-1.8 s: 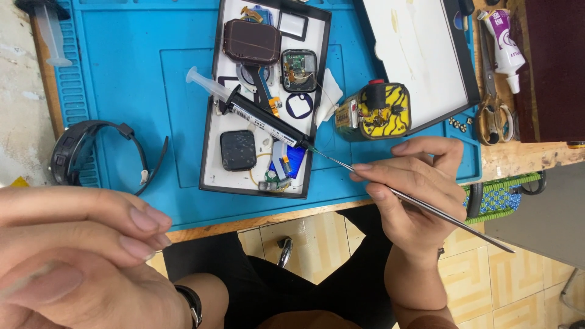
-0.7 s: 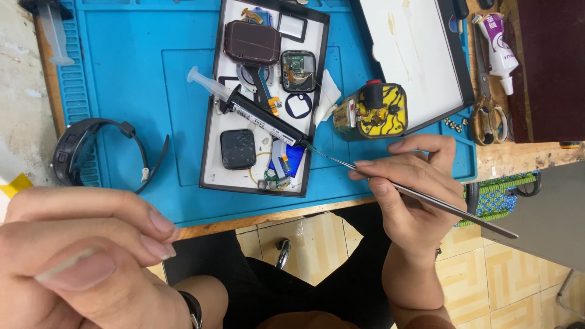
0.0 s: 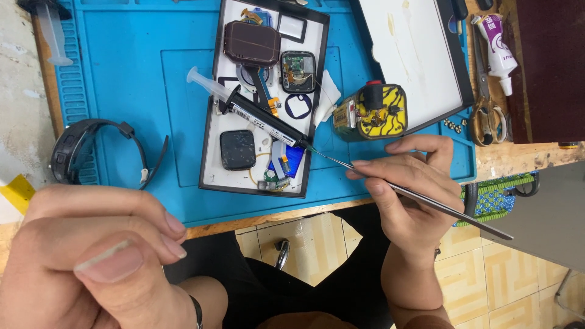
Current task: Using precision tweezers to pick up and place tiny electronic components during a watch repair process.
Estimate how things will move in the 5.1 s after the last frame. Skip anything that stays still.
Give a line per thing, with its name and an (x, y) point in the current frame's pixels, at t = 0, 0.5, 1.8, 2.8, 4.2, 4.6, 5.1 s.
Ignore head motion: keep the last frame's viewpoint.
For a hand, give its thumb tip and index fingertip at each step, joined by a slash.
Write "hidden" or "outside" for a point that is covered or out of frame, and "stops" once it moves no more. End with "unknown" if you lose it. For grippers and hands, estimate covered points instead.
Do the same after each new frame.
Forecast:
long metal tweezers: (415, 196) (416, 195) (514, 187) (495, 188) (489, 191) stops
left hand: (264, 230)/(236, 249) (273, 232)/(249, 256) (378, 194)/(390, 177) (373, 195)/(388, 178) stops
right hand: (371, 175)/(360, 165) (372, 176)/(361, 164) (466, 183)/(440, 172) (446, 185)/(428, 172) (442, 187)/(425, 176) stops

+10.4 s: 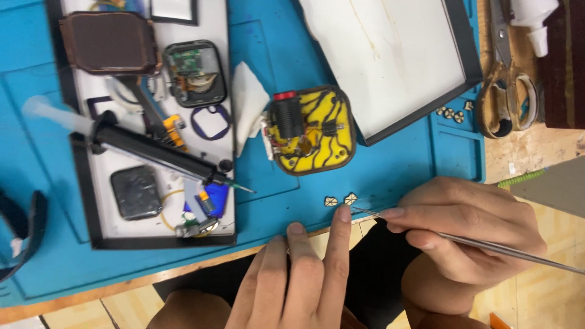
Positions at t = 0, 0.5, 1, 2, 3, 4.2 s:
long metal tweezers: (481, 244) (549, 283) outside (325, 326) (333, 321) (521, 315)
small black square watch screen: (136, 193) (136, 193) (136, 193) (136, 193) (136, 193) (70, 191)
left hand: (321, 237)/(344, 209) outside/(323, 291) outside outside outside outside
right hand: (415, 235)/(396, 209) (459, 266)/(428, 235) outside/(287, 281) (268, 292)/(261, 253) (274, 287)/(271, 247) (463, 287)/(421, 238)

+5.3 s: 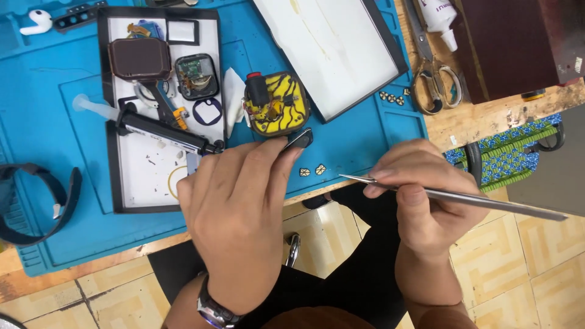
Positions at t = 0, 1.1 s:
long metal tweezers: (452, 196) (418, 181)
left hand: (298, 150)/(283, 145) (307, 194)/(315, 175)
right hand: (406, 182)/(381, 176) (372, 170)/(359, 166)

